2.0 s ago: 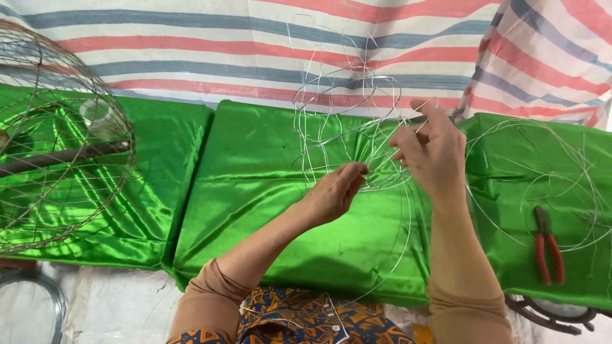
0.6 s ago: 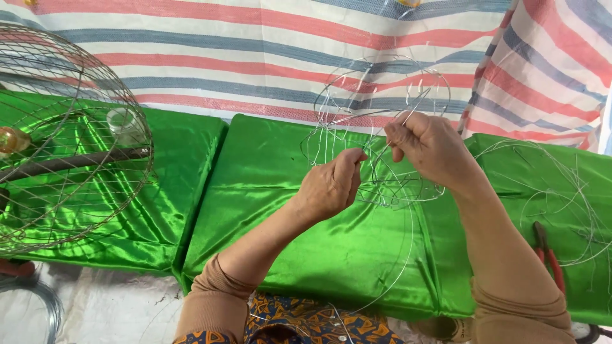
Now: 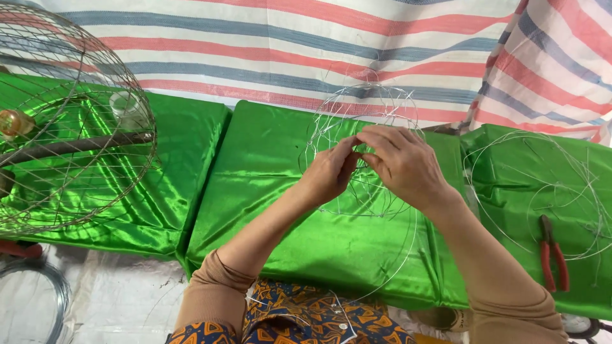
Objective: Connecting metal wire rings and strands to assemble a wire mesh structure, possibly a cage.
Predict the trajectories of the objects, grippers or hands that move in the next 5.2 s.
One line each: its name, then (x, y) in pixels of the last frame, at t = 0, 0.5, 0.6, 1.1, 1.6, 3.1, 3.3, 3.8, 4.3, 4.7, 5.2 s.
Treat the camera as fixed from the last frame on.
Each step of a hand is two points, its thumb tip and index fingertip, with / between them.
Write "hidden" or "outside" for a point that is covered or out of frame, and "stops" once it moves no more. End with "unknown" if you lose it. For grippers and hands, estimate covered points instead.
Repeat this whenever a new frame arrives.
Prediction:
left hand: (355, 156)/(363, 140) (352, 160)/(355, 149) (347, 163)/(351, 147) (360, 181)/(362, 177) (370, 185)/(366, 182) (362, 165)/(360, 163) (359, 161)/(357, 160) (357, 161)/(357, 159) (360, 150)/(360, 147) (364, 157)/(364, 156) (360, 171)/(366, 169)
right hand: (364, 152)/(361, 133) (358, 165)/(358, 155) (363, 166)/(363, 158) (373, 161)/(379, 158) (374, 170)/(372, 167) (376, 195)/(371, 199) (370, 190)/(372, 169) (367, 186)/(364, 185) (371, 183)/(370, 182) (371, 200)/(373, 185) (365, 157)/(363, 160)

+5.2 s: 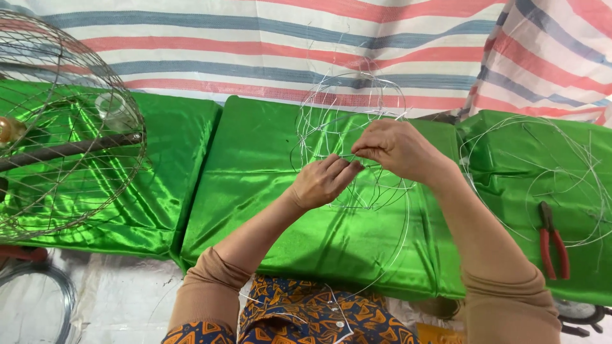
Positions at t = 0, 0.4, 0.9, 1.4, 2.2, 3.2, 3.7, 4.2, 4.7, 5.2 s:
small silver wire mesh frame: (354, 137) (355, 138) (349, 133) (349, 128) (352, 141) (332, 124) (342, 128) (336, 144) (321, 131) (313, 129)
left hand: (351, 165)/(358, 162) (357, 177)/(361, 146) (362, 181)/(356, 182) (360, 164)/(353, 167) (364, 165)/(357, 167) (347, 169)/(343, 170) (335, 191)/(336, 196) (342, 215)/(336, 222) (324, 170)/(318, 172) (306, 151)/(301, 154)
right hand: (355, 150)/(354, 153) (366, 152)/(364, 155) (366, 155)/(371, 156) (363, 152)/(364, 149) (352, 169)/(362, 156) (360, 175)/(372, 156) (353, 197)/(358, 194) (385, 179)/(383, 176) (393, 153)/(388, 154) (347, 166)/(348, 162)

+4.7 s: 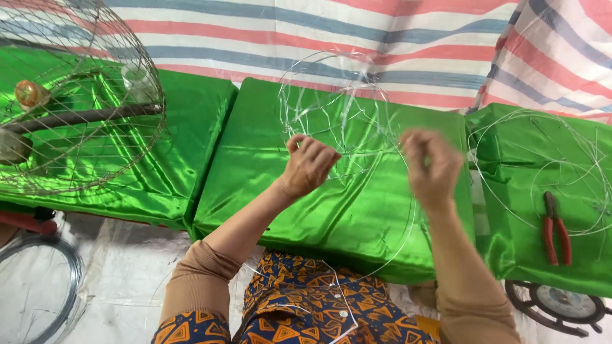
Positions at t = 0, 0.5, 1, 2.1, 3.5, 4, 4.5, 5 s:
left hand: (339, 153)/(332, 155) (325, 129)/(319, 133) (329, 127)/(323, 133) (350, 136)/(343, 140) (342, 131)/(335, 135) (345, 136)/(337, 139) (352, 133)/(342, 137) (351, 132)/(342, 137)
right hand: (408, 138)/(403, 139) (362, 151)/(363, 147) (357, 146)/(354, 151) (362, 142)/(357, 149) (361, 155)/(358, 151) (352, 152)/(347, 150) (364, 142)/(364, 142) (364, 142)/(362, 144)

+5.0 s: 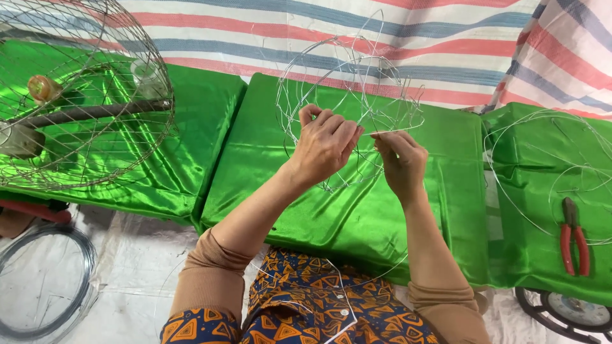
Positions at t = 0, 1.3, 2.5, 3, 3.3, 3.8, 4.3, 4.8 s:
small silver wire mesh frame: (346, 107) (340, 109) (330, 109) (329, 108) (328, 109) (329, 110) (335, 112) (343, 120)
left hand: (360, 127)/(351, 132) (366, 128)/(356, 137) (352, 128)/(342, 138) (348, 133)/(338, 143) (342, 128)/(334, 138) (344, 130)/(336, 139) (349, 136)/(338, 148) (359, 167)/(348, 176)
right hand: (374, 137)/(372, 138) (379, 138)/(376, 137) (370, 160)/(367, 154) (380, 186)/(375, 182) (373, 196)/(371, 192) (370, 239)/(367, 231) (370, 254)/(367, 245) (423, 137)/(420, 122)

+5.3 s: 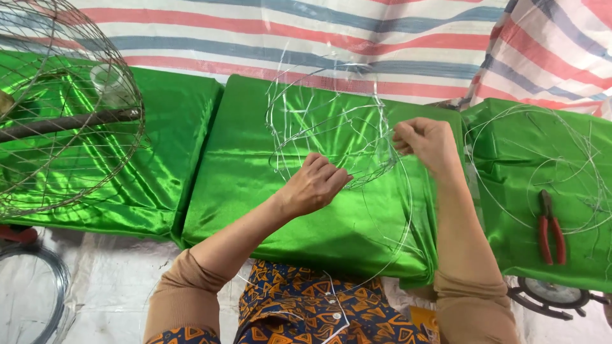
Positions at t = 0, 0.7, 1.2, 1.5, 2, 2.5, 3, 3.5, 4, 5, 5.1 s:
left hand: (344, 173)/(336, 182) (350, 175)/(340, 181) (351, 166)/(342, 169) (342, 169)/(343, 164) (339, 168)/(339, 167) (341, 166)/(343, 166) (345, 168)/(346, 166) (347, 162)/(347, 160) (339, 157)/(340, 154) (330, 144)/(328, 142) (331, 147)/(329, 145)
right hand: (400, 125)/(397, 130) (371, 125)/(377, 114) (353, 171)/(351, 160) (337, 175)/(348, 157) (332, 172)/(352, 157) (345, 168)/(355, 150) (347, 167)/(360, 169) (355, 181)/(352, 171) (342, 186)/(344, 163) (353, 190)/(361, 168) (351, 188)/(359, 166)

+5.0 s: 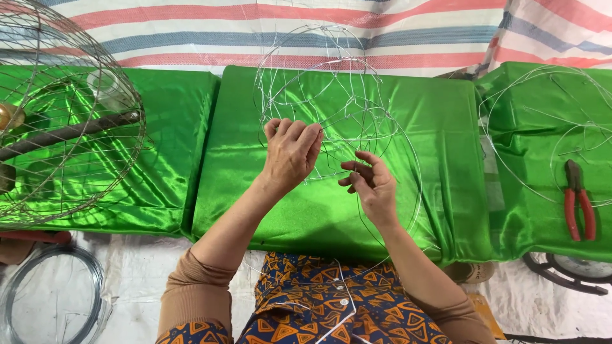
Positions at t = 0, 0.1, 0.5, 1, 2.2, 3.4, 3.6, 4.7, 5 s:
small silver wire mesh frame: (325, 101) (326, 101) (317, 96) (287, 95) (270, 94) (336, 97) (314, 96) (301, 90) (294, 88)
left hand: (320, 131)/(319, 129) (322, 133)/(320, 132) (307, 121)/(309, 123) (252, 102)/(253, 104) (240, 100)/(243, 100) (309, 150)/(315, 150) (284, 135)/(287, 135) (272, 111)/(277, 117) (283, 119)/(288, 124)
right hand: (352, 175)/(358, 152) (350, 174)/(356, 150) (359, 215)/(350, 205) (422, 210)/(418, 201) (429, 247)/(410, 245) (342, 148)/(338, 139) (361, 172)/(350, 160) (364, 187)/(350, 179) (358, 169)/(345, 163)

